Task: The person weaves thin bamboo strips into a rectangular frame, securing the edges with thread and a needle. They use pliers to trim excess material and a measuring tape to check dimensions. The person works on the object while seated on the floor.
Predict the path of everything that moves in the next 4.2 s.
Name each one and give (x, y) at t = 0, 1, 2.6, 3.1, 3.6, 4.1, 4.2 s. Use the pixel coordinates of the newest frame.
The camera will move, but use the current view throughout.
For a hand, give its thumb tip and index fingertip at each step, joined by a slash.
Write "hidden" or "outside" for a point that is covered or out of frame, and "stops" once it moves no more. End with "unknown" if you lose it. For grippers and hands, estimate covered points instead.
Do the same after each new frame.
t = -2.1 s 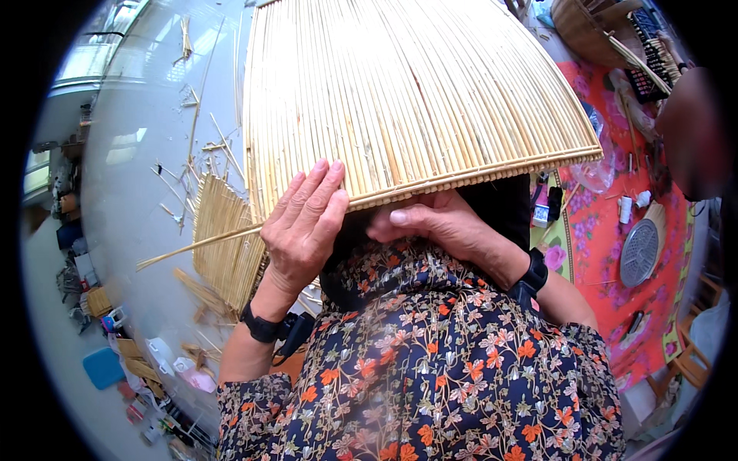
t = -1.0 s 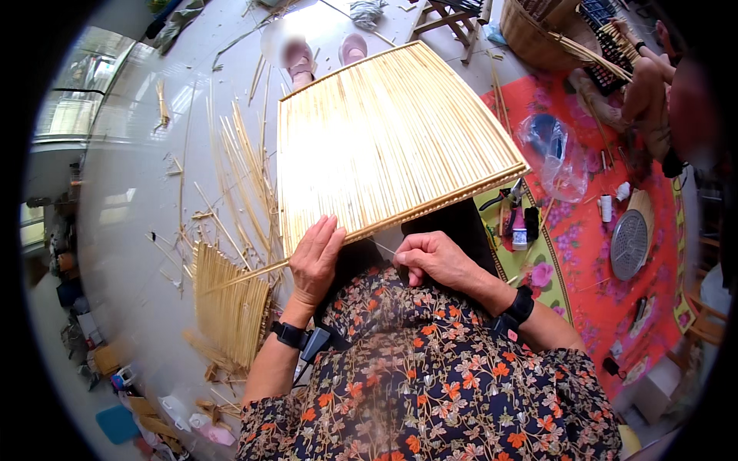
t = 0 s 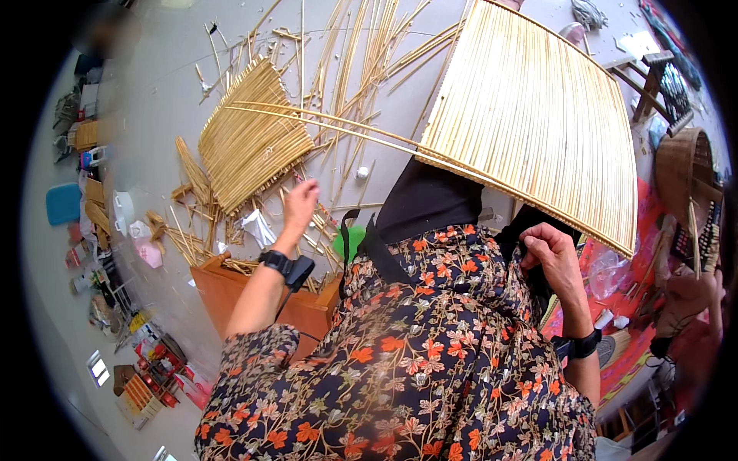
white thread spool: (363, 173) (385, 194) (405, 200) (372, 172) (407, 172) hidden hidden
length of white thread: hidden hidden (490, 232) (505, 216) (518, 225) stops
left hand: (317, 190)/(315, 182) (373, 198)/(385, 172) (400, 177)/(408, 177) (364, 165)/(371, 158) (366, 162)/(367, 159) (422, 183)/(427, 185) (417, 180)/(420, 184)
right hand: (529, 237)/(524, 241) (481, 219)/(472, 190) (564, 260)/(568, 255) (611, 272)/(614, 269) (628, 293)/(630, 289) stops

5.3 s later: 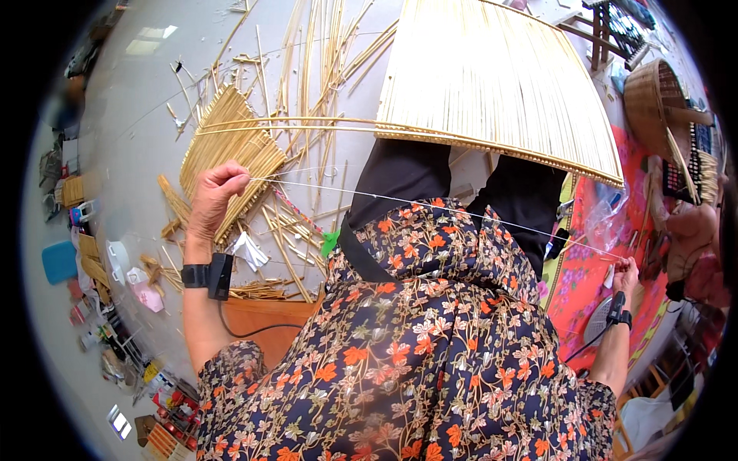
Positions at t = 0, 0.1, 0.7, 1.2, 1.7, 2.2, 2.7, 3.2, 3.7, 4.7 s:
length of white thread: (444, 207) (446, 209) (509, 219) (511, 205) (490, 194) (487, 176) (486, 189) (479, 186) (471, 182) (436, 203)
sewing needle: hidden hidden hidden hidden (492, 196) (498, 184) (487, 191) (480, 188) (488, 193) (547, 240)
left hand: (248, 179)/(249, 180) (258, 180)/(259, 180) (390, 202)/(395, 193) (442, 207)/(449, 200) (479, 198)/(487, 187) (470, 194)/(478, 174) (471, 199)/(479, 191) (465, 187)/(471, 187) (464, 194)/(478, 176) (248, 168)/(251, 168)
right hand: (631, 256)/(630, 261) (630, 260)/(629, 265) (625, 271)/(623, 274) (596, 219)/(594, 206) (502, 199)/(493, 194) (503, 191)/(498, 192) (497, 198)/(498, 191) (490, 198)/(491, 191) (496, 197)/(492, 196) (549, 243)/(547, 241)

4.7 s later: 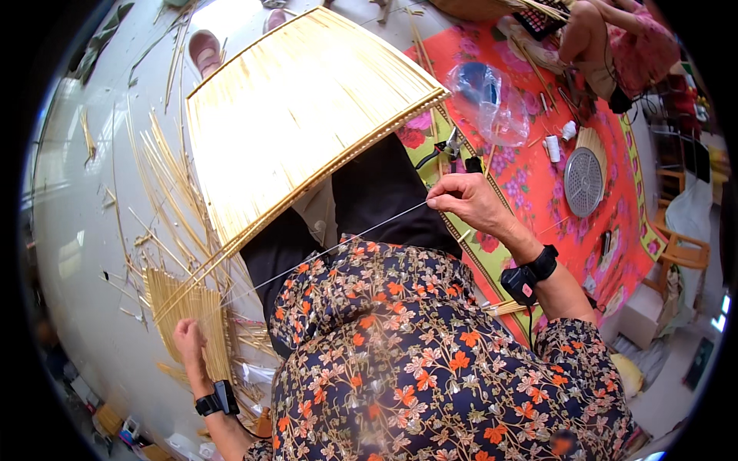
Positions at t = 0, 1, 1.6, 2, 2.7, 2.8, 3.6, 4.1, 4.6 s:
length of white thread: (323, 251) (362, 235) (371, 255) (377, 261) (372, 238) (367, 231) (269, 288) (316, 283) (310, 258)
left hand: (197, 325)/(199, 323) (308, 285)/(312, 290) (309, 304)/(314, 305) (314, 314)/(321, 317) (324, 304)/(326, 304) (330, 295)/(332, 292) (245, 333)/(248, 330) (292, 290)/(294, 285) (283, 271)/(284, 265)
right hand: (432, 203)/(431, 202) (403, 144)/(400, 148) (401, 172)/(401, 174) (405, 177)/(405, 177) (447, 186)/(444, 191) (435, 207)/(433, 212) (413, 200)/(419, 202) (355, 259)/(361, 262) (342, 244)/(350, 250)

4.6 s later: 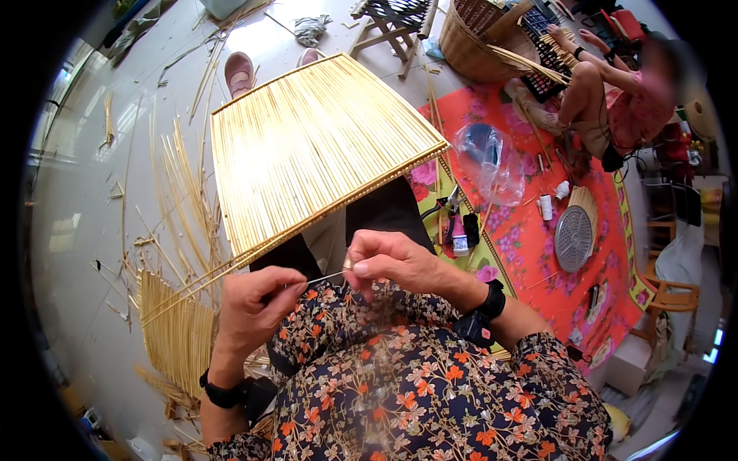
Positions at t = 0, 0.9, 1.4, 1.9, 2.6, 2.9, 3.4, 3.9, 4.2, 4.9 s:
length of white thread: (325, 278) (356, 278) (364, 266) (358, 254) (339, 258) (335, 269) (323, 288) (319, 283) (321, 275) (310, 261)
left hand: (299, 286)/(300, 281) (337, 287)/(352, 267) (327, 257)/(331, 252) (341, 253)/(346, 249) (332, 261)/(331, 254) (325, 267)/(327, 264) (313, 279)/(313, 277) (299, 275)/(300, 276) (313, 272)/(314, 273) (293, 256)/(298, 252)
right hand: (354, 268)/(359, 275) (375, 296)/(382, 288) (404, 261)/(411, 261) (384, 268)/(394, 268) (349, 249)/(353, 251) (340, 267)/(346, 269) (331, 294)/(318, 265) (337, 282)/(329, 269) (330, 295)/(321, 279) (310, 269)/(301, 245)

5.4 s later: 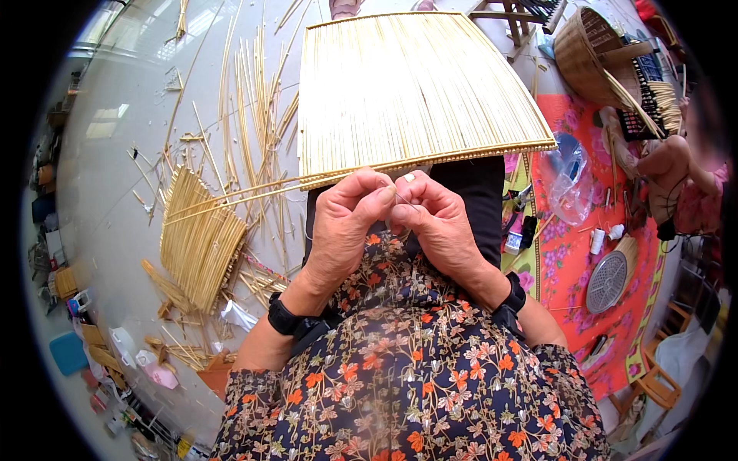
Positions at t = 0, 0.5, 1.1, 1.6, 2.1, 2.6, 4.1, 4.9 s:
length of white thread: (401, 201) (431, 209) (431, 216) (452, 219) (443, 216) (433, 213) (427, 184) (400, 218)
sewing needle: (404, 199) hidden hidden hidden hidden hidden (383, 170) (419, 199)
left hand: (387, 190)/(393, 194) (406, 237)/(404, 247) (394, 245)/(389, 251) (416, 239)/(413, 243) (431, 236)/(430, 242) (400, 223)/(394, 228) (369, 178)/(374, 185) (403, 192)/(408, 181)
right hand: (398, 209)/(396, 198) (453, 184)/(450, 186) (469, 176)/(465, 176) (496, 180)/(486, 181) (463, 202)/(458, 202) (458, 215)/(455, 203) (468, 182)/(458, 186) (428, 195)/(418, 201)

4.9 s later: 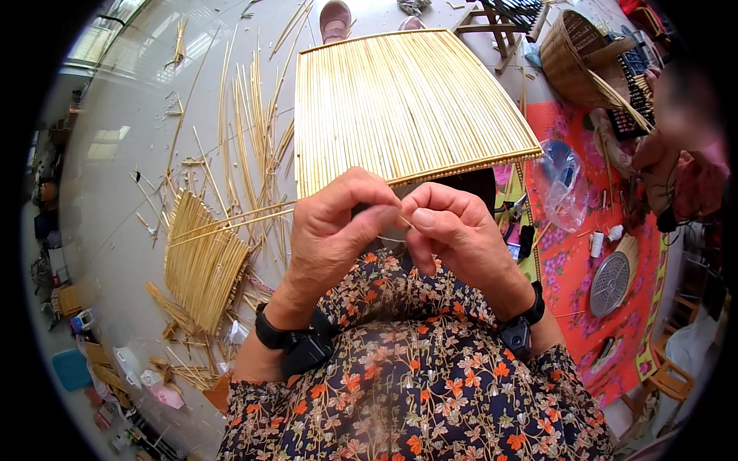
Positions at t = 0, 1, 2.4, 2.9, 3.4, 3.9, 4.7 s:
length of white thread: (390, 239) (392, 319) (359, 274) (360, 245) (404, 212) (411, 334) (399, 338)
sewing needle: (406, 220) hidden (386, 223) (394, 221) (407, 214) hidden hidden
left hand: (391, 214)/(395, 203) (370, 215)/(379, 209) (391, 242)/(389, 208) (343, 199)/(347, 206) (396, 249)/(399, 244) (363, 271)/(366, 269) (357, 261)/(359, 259)
right hand: (414, 215)/(406, 222) (493, 405)/(478, 398) (399, 226)/(400, 227) (407, 225)/(406, 229) (417, 236)/(416, 231) outside/(500, 460) outside

